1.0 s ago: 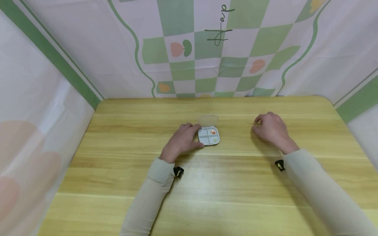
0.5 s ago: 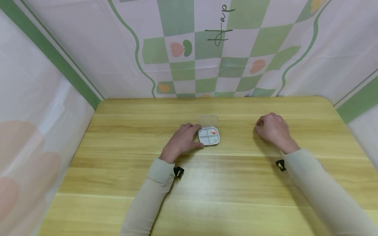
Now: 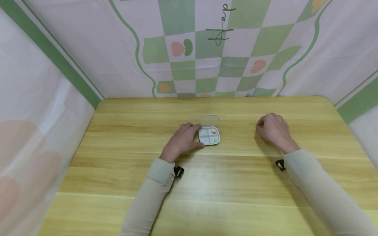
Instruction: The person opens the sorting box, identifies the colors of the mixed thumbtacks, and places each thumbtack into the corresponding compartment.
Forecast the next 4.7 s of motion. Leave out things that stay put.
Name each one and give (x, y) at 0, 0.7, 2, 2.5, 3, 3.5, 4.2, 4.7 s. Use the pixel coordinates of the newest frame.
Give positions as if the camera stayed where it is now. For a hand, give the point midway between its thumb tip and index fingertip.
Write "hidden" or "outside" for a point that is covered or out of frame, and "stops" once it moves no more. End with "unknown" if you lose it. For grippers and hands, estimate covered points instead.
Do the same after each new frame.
yellow thumbtack: (257, 125) (254, 125) (242, 126) (231, 129) (223, 132) (216, 135) (213, 139) (213, 139)
right hand: (266, 127) (264, 127) (251, 127) (241, 131) (231, 133) (225, 138) (222, 140) (222, 139)

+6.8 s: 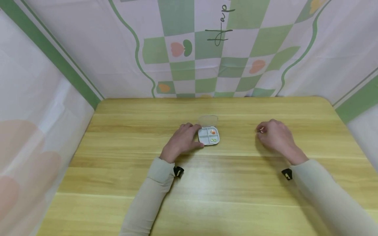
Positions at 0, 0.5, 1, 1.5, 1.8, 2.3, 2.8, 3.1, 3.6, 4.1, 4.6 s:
blue thumbtack: (259, 132) (259, 133) (259, 134) (259, 134) (259, 134) (254, 133) (246, 133) (240, 134) (227, 135) (215, 136) (210, 137)
right hand: (265, 133) (267, 134) (268, 135) (268, 134) (267, 133) (262, 134) (256, 135) (249, 135) (236, 135) (224, 137) (218, 138)

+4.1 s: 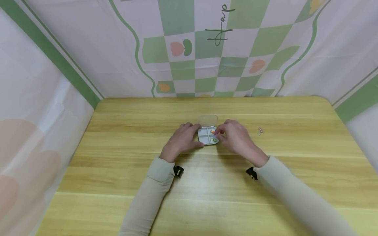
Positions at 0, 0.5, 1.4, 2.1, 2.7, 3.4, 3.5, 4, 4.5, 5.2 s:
blue thumbtack: (215, 135) (209, 136) (204, 139) stops
right hand: (224, 136) (218, 137) (214, 140) (214, 140) (219, 138) (234, 134) (236, 133) (244, 130) (253, 130) (261, 133)

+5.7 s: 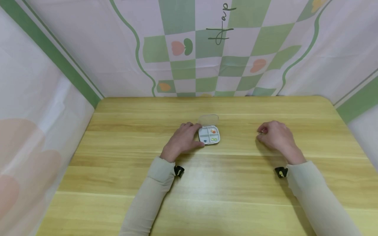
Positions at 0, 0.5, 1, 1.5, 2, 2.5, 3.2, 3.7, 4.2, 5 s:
blue thumbtack: hidden (259, 134) (258, 134) (244, 132) (227, 131) (217, 132) (209, 136) (207, 137) stops
right hand: (265, 134) (268, 135) (267, 134) (254, 132) (236, 132) (226, 133) (218, 137) (216, 138) stops

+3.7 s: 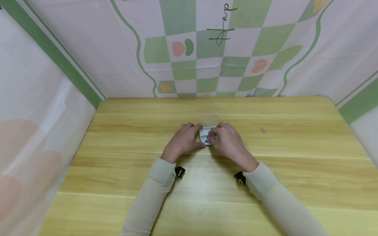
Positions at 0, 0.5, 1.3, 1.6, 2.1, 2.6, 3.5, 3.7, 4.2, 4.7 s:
right hand: (217, 138) (216, 138) (216, 138) (216, 138) (222, 137) (238, 135) (262, 131) (265, 130) (271, 132) (271, 132)

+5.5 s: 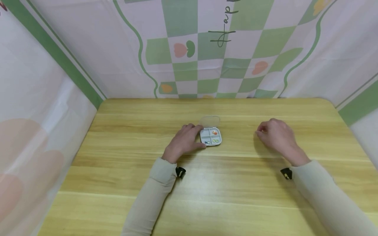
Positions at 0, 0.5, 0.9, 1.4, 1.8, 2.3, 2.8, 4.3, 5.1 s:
dark brown thumbtack: (256, 132) (246, 132) (235, 132) (224, 132) (214, 131) (207, 132) (206, 132) stops
right hand: (265, 133) (255, 133) (245, 133) (233, 132) (224, 132) (216, 132) (215, 132) (229, 132) (249, 129)

